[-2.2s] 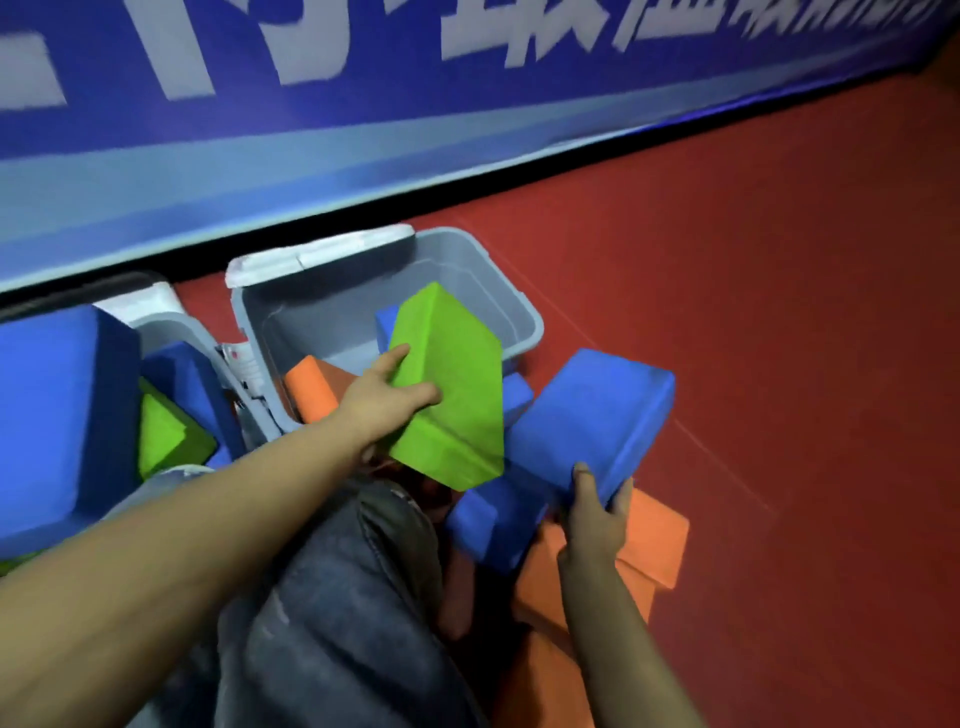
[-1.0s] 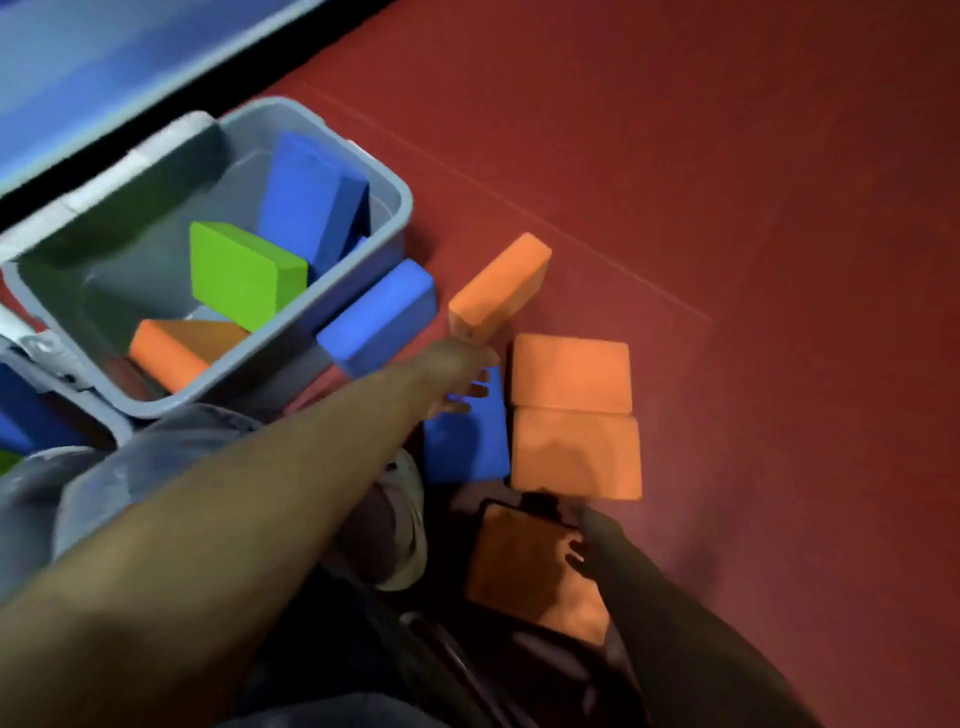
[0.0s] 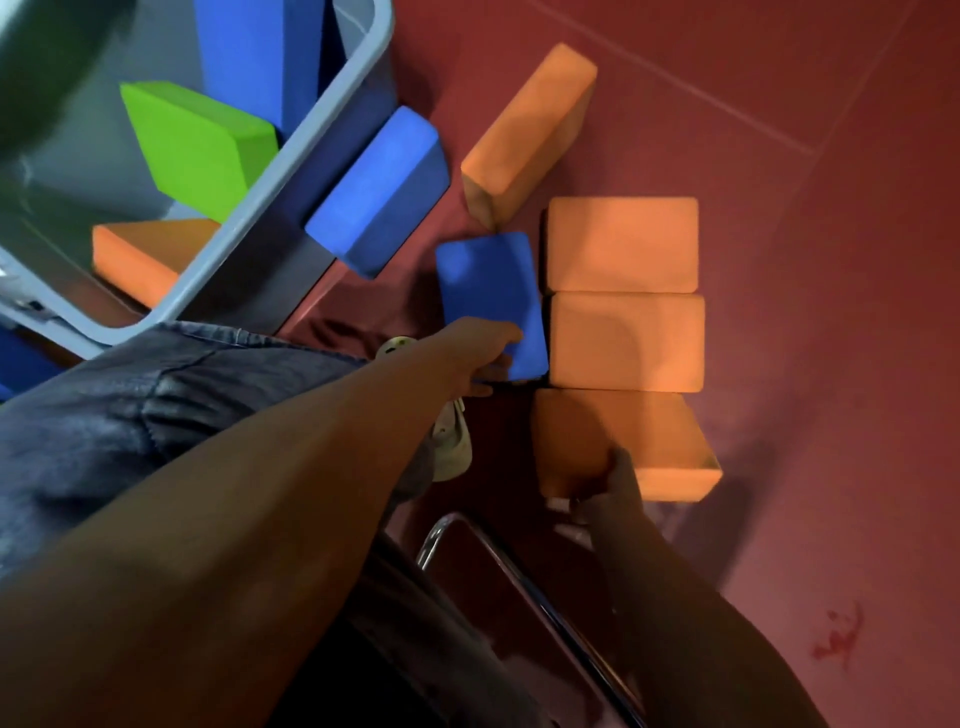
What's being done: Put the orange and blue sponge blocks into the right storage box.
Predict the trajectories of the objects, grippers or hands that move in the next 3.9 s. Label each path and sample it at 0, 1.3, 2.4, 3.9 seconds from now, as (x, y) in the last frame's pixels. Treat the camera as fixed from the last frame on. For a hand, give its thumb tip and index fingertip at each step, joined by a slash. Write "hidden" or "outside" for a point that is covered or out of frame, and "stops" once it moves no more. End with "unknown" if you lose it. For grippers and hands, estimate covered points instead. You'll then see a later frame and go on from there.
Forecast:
orange sponge block: (622, 444) (377, 205) outside (143, 157)
blue sponge block: (492, 300) (532, 303) (225, 68) (224, 40)
blue sponge block: (378, 191) (378, 191) (378, 191) (373, 144)
orange sponge block: (528, 135) (528, 135) (528, 135) (519, 117)
left hand: (518, 336)/(510, 342) (355, 200)/(333, 210) outside (391, 221)/(345, 167)
right hand: (602, 455)/(587, 463) (468, 330)/(474, 355) (46, 111)/(190, 125) (447, 146)/(498, 124)

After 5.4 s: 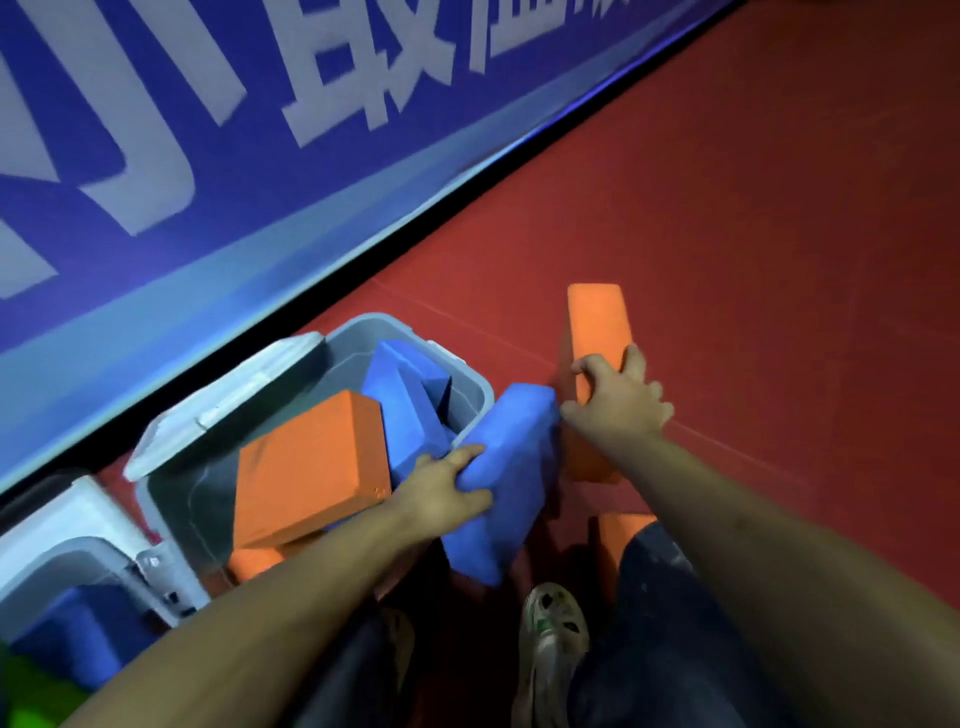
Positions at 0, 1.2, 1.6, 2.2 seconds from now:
blue sponge block: (502, 477) (116, 466) (127, 499) (7, 596)
orange sponge block: (597, 368) (288, 393) (264, 429) (264, 454)
left hand: (496, 495)/(482, 440) (195, 483)/(139, 465) (216, 529)/(182, 498) (257, 498)/(222, 453)
right hand: (566, 404)/(573, 366) (319, 479)/(258, 441) (275, 515)/(263, 469) (394, 516)/(390, 430)

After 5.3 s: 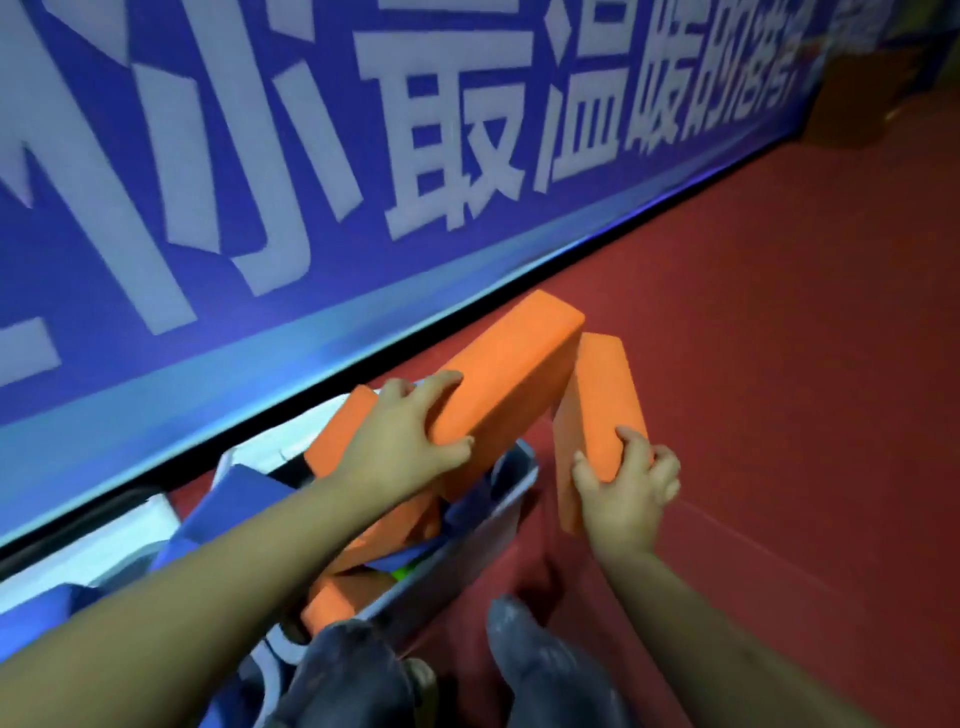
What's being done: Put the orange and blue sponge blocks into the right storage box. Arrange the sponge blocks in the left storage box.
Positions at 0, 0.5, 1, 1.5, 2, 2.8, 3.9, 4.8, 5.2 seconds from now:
orange sponge block: (502, 383) (254, 414) (242, 487) (291, 506) (281, 524) (279, 510) stops
orange sponge block: (600, 423) (430, 373) (416, 410) (421, 409) (358, 388) stops
gray storage box: (135, 630) (135, 630) (135, 630) (135, 630) (135, 630) (135, 630) outside outside outside
blue sponge block: (38, 623) (38, 623) (38, 623) (38, 623) (38, 623) (38, 623) (38, 623) (38, 623) outside
left hand: (475, 444)/(461, 369) (241, 458)/(197, 406) (255, 485)/(201, 462) (308, 489)/(280, 462) (284, 486)/(255, 448) outside outside outside outside
right hand: (581, 460)/(623, 433) (417, 417)/(434, 375) (400, 439)/(417, 389) (414, 464)/(431, 403) (407, 514)/(451, 424) outside outside outside outside

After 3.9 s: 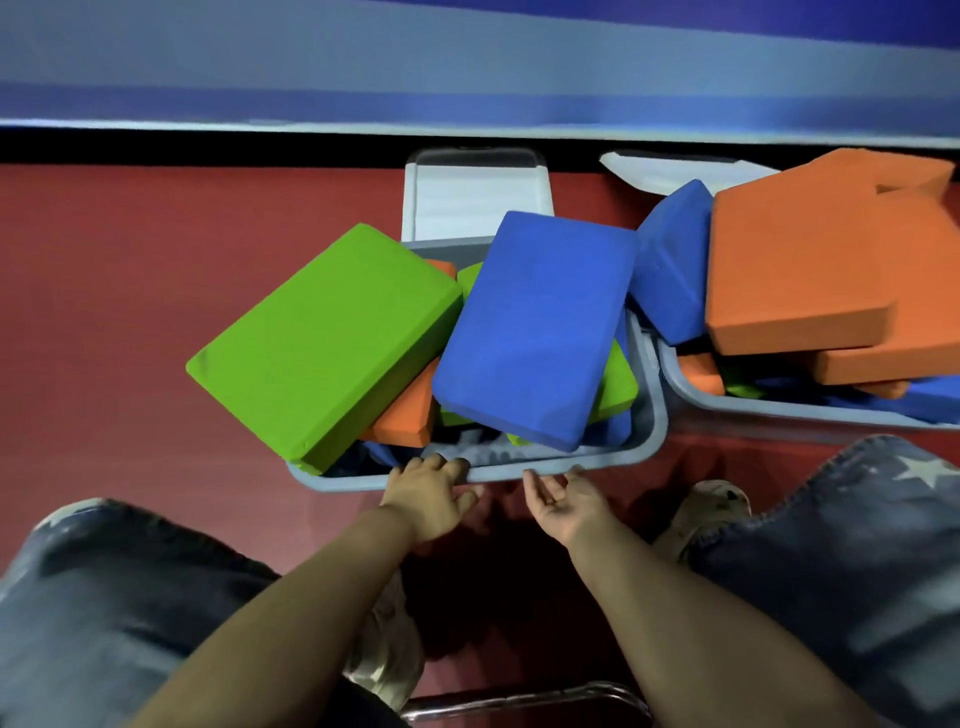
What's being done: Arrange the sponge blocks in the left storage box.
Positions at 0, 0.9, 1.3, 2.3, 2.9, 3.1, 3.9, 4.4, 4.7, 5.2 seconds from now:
gray storage box: (480, 383) (475, 463) (473, 454) stops
green sponge block: (327, 345) (327, 345) (327, 345) (366, 377) (494, 369) (503, 368) (510, 374) (588, 372) (557, 375) (643, 349)
blue sponge block: (537, 324) (537, 324) (530, 428) (417, 660) stops
orange sponge block: (408, 408) (408, 408) (408, 408) (408, 408) (381, 425) (383, 415) (308, 389) (367, 405) (358, 403) (390, 388)
left hand: (478, 487)/(463, 464) (490, 656)/(479, 612) (350, 459)/(365, 461) (248, 397)/(289, 417) (322, 458)/(295, 456) (327, 466)/(307, 434) (138, 365)/(105, 343) (244, 395)/(196, 357) (245, 393)/(207, 380) (253, 404)/(242, 392)
right hand: (564, 458)/(546, 468) (657, 517)/(622, 530) (572, 414)/(612, 386) (268, 425)/(357, 302) (453, 384)/(501, 277) (484, 382)/(535, 281) (498, 394)/(565, 306) (630, 421)/(663, 324) (598, 397)/(638, 330) (711, 364)/(695, 327)

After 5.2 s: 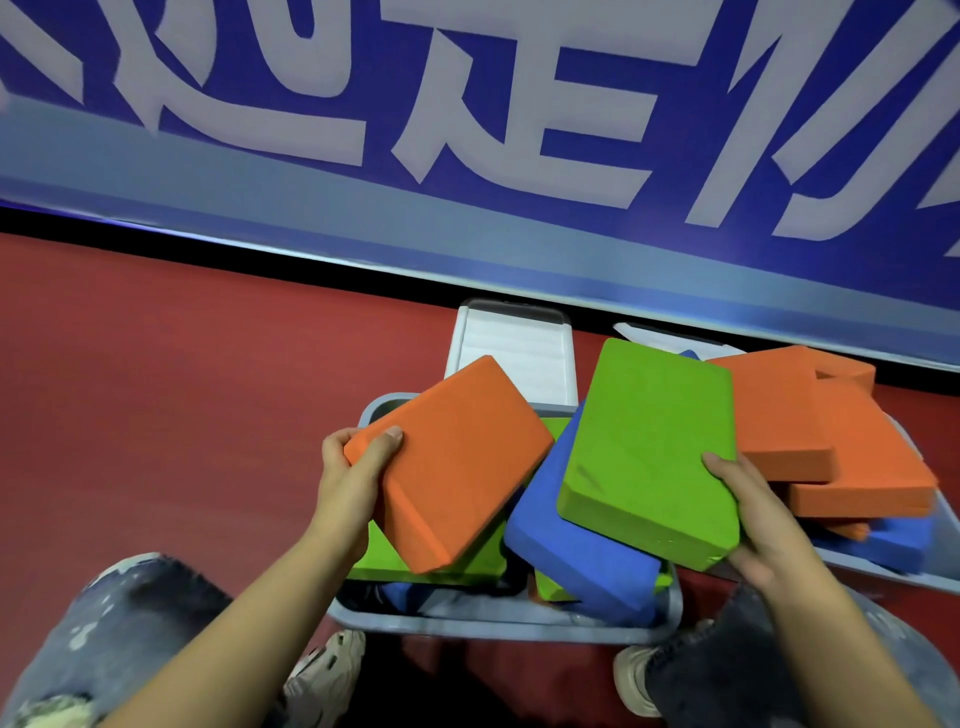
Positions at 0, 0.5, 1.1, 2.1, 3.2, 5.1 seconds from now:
green sponge block: (654, 450) (622, 440) (542, 463) (536, 408) stops
orange sponge block: (450, 461) (447, 459) (386, 487) (435, 464) (469, 396) (486, 416)
green sponge block: (435, 558) (435, 558) (435, 558) (435, 558) (398, 503) (415, 444)
left hand: (397, 432)/(372, 430) (382, 439)/(370, 448) (362, 425)/(330, 421) (342, 375)/(395, 394) (386, 467)/(341, 430) (381, 403)/(398, 419)
right hand: (702, 459)/(690, 436) (667, 447)/(666, 422) (568, 462)/(543, 383) (393, 446)/(418, 358) (465, 375)/(480, 296) (397, 393)/(380, 392)

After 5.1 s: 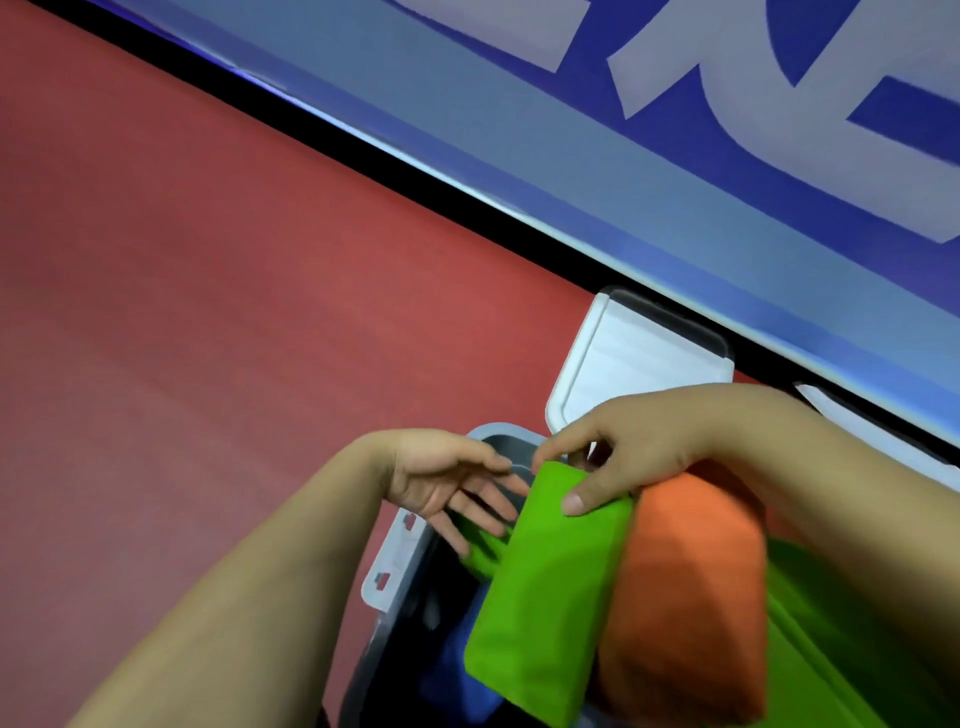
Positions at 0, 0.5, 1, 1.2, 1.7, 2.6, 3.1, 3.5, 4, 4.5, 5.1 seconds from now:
orange sponge block: (690, 593) (689, 576) (718, 582) (714, 607) (704, 659) (692, 652) (689, 661) (686, 678) (675, 667) (665, 679) (685, 653)
green sponge block: (552, 590) (547, 570) (565, 588) (556, 610) (537, 649) (539, 654) (543, 651) (543, 658) (540, 666) (540, 697) outside
green sponge block: (483, 543) (483, 543) (517, 534) (491, 538) (501, 523) (428, 518) (471, 526) (490, 509) (461, 498) (445, 512) (445, 512)
right hand: (556, 508)/(519, 474) (560, 520)/(523, 490) (587, 538)/(543, 499) (578, 548)/(533, 503) (556, 583)/(508, 530) (558, 579)/(510, 532) (553, 554)/(509, 497) (552, 559)/(516, 494) (612, 543)/(647, 460) (623, 577)/(674, 482) (660, 547)/(695, 456)

